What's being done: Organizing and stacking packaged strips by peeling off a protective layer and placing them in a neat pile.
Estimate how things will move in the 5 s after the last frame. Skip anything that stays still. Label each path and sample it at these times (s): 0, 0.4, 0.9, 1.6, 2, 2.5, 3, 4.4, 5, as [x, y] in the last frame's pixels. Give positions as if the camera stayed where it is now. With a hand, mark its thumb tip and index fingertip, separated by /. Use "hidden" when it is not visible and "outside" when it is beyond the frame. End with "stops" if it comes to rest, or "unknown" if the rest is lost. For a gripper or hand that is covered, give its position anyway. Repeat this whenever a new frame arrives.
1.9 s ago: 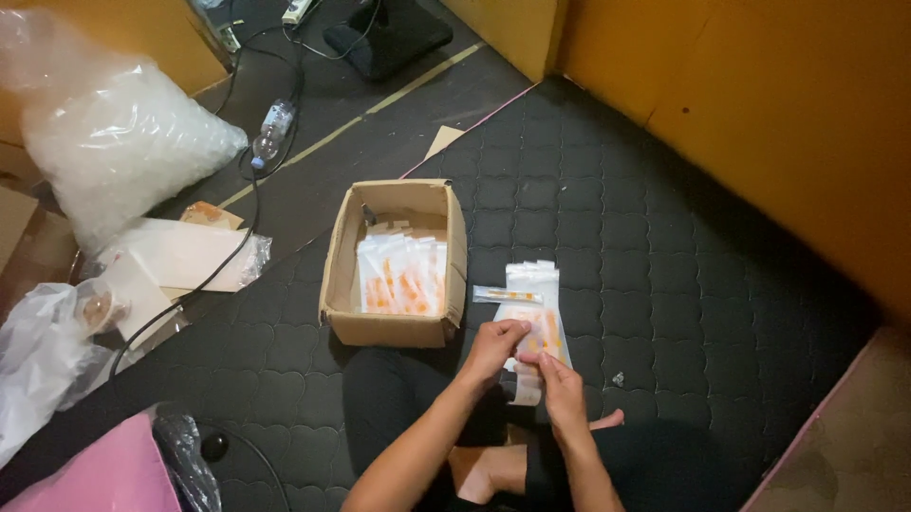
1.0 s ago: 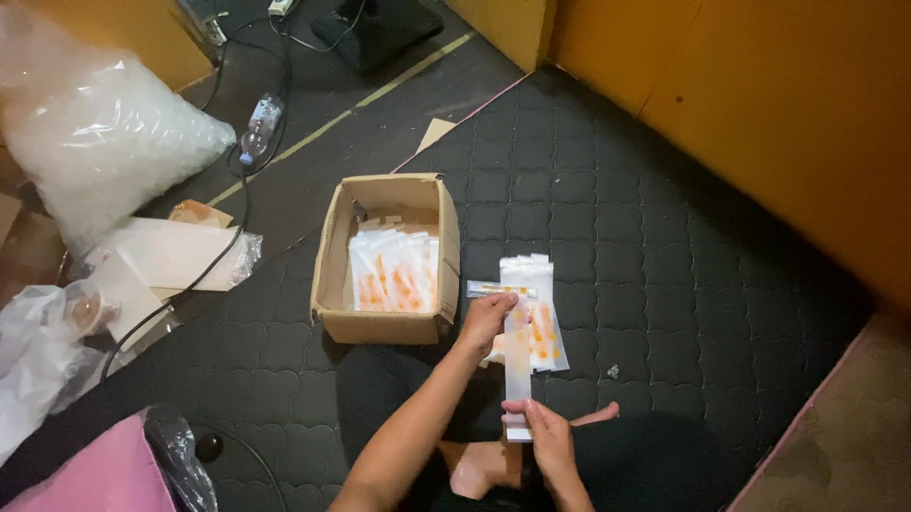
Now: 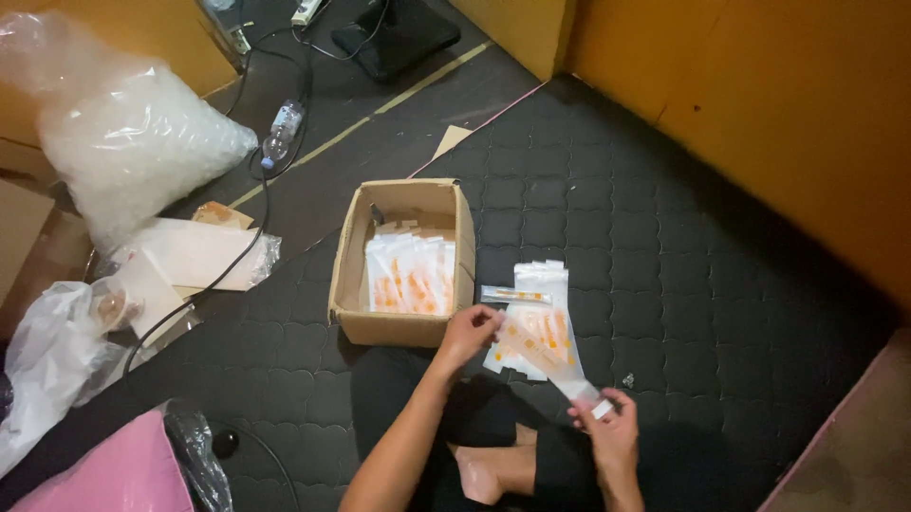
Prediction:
left hand: [499, 320]/[500, 325] [497, 373]/[499, 368] [497, 369]/[499, 371] [490, 356]/[490, 360] [480, 349]/[482, 353] [478, 345]/[481, 349] [477, 347]/[480, 349] [529, 353]/[531, 358] [539, 325]/[539, 328]
right hand: [581, 408]/[603, 393] [536, 394]/[532, 380] [537, 379]/[535, 377] [584, 372]/[579, 369] [582, 372]/[572, 367] [580, 368]/[565, 362] [583, 366]/[567, 364] [542, 358]/[542, 372] [544, 418]/[537, 430]

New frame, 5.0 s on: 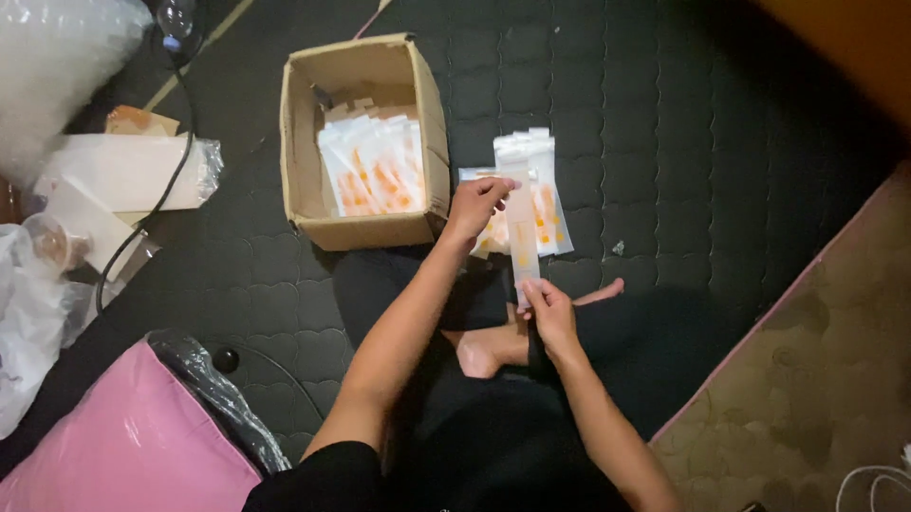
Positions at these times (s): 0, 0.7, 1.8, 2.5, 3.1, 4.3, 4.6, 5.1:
translucent plastic sleeve with orange print: [522, 236] [521, 238] [518, 238] [514, 237] [514, 239] [520, 273] [530, 236] [523, 210]
left hand: [514, 185]/[515, 189] [510, 183]/[514, 185] [466, 239]/[464, 237] [463, 235]/[462, 233] [464, 238]/[462, 235] [533, 240]/[535, 238] [542, 194]/[552, 195] [529, 162]/[543, 162]
right hand: [526, 283]/[519, 295] [525, 282]/[518, 288] [541, 233]/[546, 239] [575, 237]/[578, 242] [576, 237]/[581, 241] [516, 247]/[520, 268] [519, 243]/[513, 254] [521, 283]/[495, 283]

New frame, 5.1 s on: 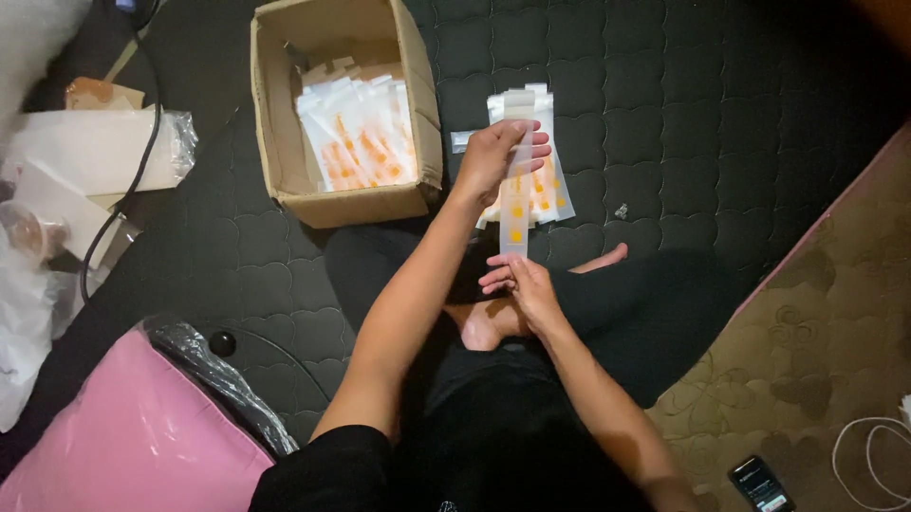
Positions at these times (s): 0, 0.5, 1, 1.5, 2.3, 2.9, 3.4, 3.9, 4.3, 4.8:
translucent plastic sleeve with orange print: [515, 179] [515, 182] [514, 188] [537, 164] [540, 153] [544, 147] [532, 148] [527, 148] hidden hidden
small filled clear packet with orange print: [484, 141] [484, 141] [484, 141] [487, 124] [488, 114] [491, 126] [495, 136] [492, 125] [487, 123] [495, 121]
left hand: [519, 125]/[535, 124] [516, 127]/[533, 122] [518, 133]/[532, 129] [496, 135]/[500, 114] [493, 125]/[496, 103] [495, 123]/[495, 114] [506, 140]/[500, 124] [500, 114]/[502, 116] [499, 120]/[502, 97] [344, 94]/[345, 87]
right hand: [515, 257]/[489, 259] [518, 256]/[493, 260] [521, 210]/[524, 200] [541, 181]/[547, 164] [530, 175]/[539, 164] [542, 165]/[563, 153] [532, 166]/[544, 154] [536, 169]/[547, 156] [535, 118]/[537, 107] [366, 115]/[366, 115]

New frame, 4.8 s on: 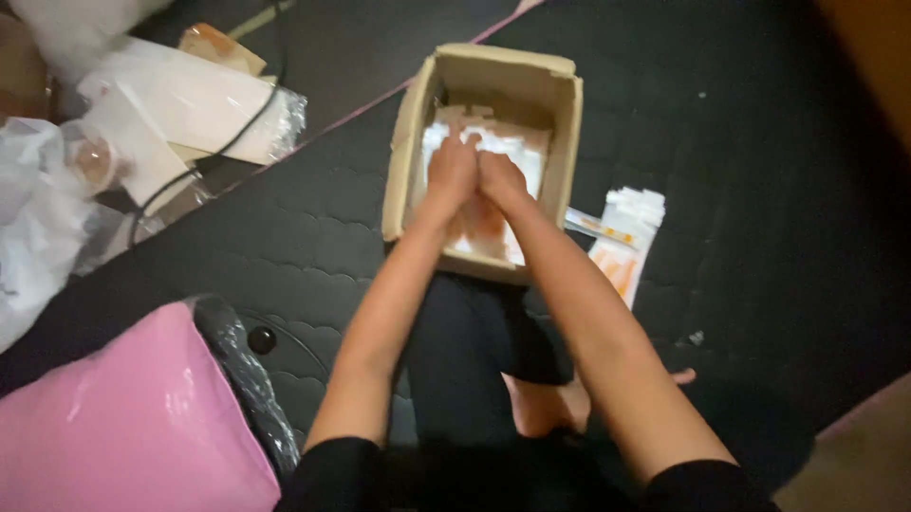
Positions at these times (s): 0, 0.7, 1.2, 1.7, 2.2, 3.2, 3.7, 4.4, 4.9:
translucent plastic sleeve with orange print: hidden [470, 184] [574, 296] [619, 326] [616, 307] [631, 307] [647, 311] stops
left hand: [475, 150]/[476, 143] [461, 161]/[457, 153] [558, 301]/[554, 292] [584, 304]/[577, 305] [575, 286]/[570, 283] [579, 302]/[581, 298] [652, 314]/[643, 294] [687, 243]/[682, 242] [683, 249]/[678, 246]
right hand: [480, 171]/[477, 170] [469, 172]/[467, 172] [581, 303]/[583, 290] [652, 347]/[656, 336] [682, 325]/[681, 321] [701, 310]/[702, 308] [671, 302]/[688, 280] [617, 358]/[626, 341] [619, 359]/[622, 349]

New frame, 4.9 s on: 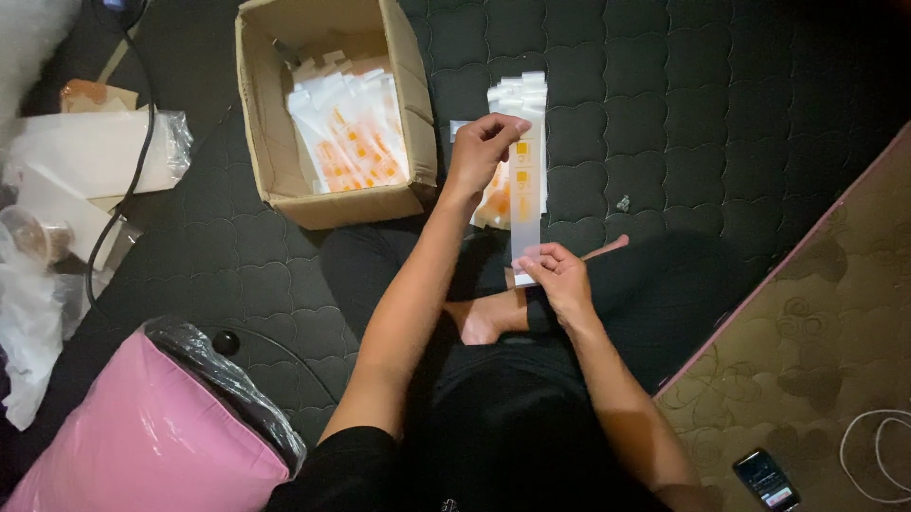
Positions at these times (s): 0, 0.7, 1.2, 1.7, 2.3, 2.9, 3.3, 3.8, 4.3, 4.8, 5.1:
translucent plastic sleeve with orange print: [525, 202] [524, 204] [551, 205] [538, 208] [533, 201] [534, 201] [552, 206] [534, 207] [523, 178] [529, 177] [527, 184]
left hand: [524, 127]/[524, 126] [516, 129]/[516, 130] [473, 189]/[472, 185] [461, 205]/[462, 203] [453, 199]/[453, 199] [455, 200]/[454, 199] [491, 268]/[497, 262] [526, 156]/[524, 164] [514, 102]/[515, 105] [528, 106]/[529, 108] [529, 112]/[532, 109]
right hand: [523, 260]/[528, 250] [526, 262]/[530, 250] [607, 208]/[600, 213] [530, 203]/[536, 203] [580, 198]/[587, 200] [580, 197]/[586, 198] [579, 183]/[583, 185] [528, 204]/[530, 198] [527, 250]/[526, 242] [530, 249]/[527, 245] [524, 255]/[521, 250]

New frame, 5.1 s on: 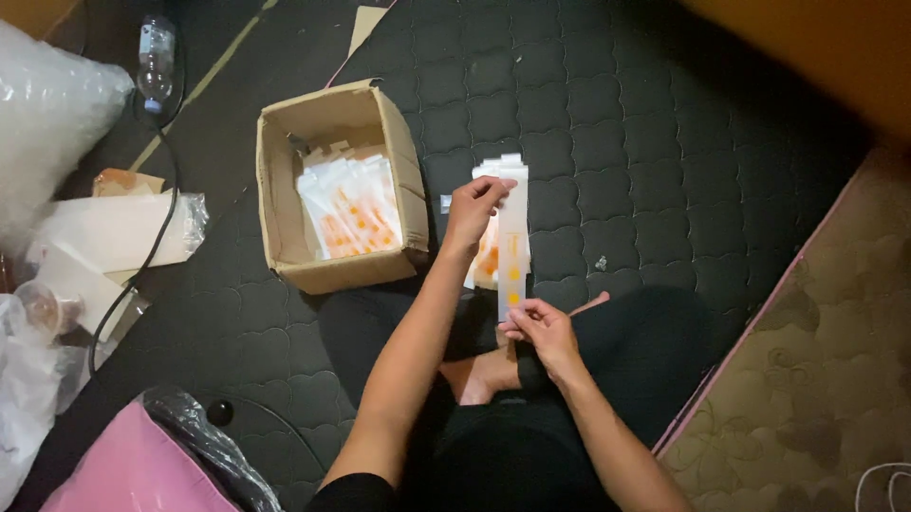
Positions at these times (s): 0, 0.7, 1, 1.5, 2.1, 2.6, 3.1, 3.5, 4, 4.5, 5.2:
translucent plastic sleeve with orange print: [512, 247] [513, 247] [510, 249] [529, 306] [513, 270] [509, 251] [509, 255] [516, 256] [539, 258] [518, 267] [519, 266]
left hand: [509, 188]/[512, 186] [509, 187]/[510, 190] [501, 189]/[500, 198] [510, 258]/[504, 248] [508, 203]/[506, 206] [504, 180]/[504, 181] [502, 184]/[503, 185] [494, 188]/[494, 188] [471, 265]/[468, 263] [474, 270]/[472, 273] [452, 266]/[452, 266]
right hand: [514, 312]/[511, 308] [515, 317]/[512, 311] [517, 320]/[515, 320] [554, 268]/[519, 273] [511, 271]/[511, 274] [516, 317]/[512, 316] [519, 320]/[517, 318] [535, 316]/[537, 313] [554, 272]/[516, 272] [515, 260]/[518, 266] [577, 257]/[579, 260]

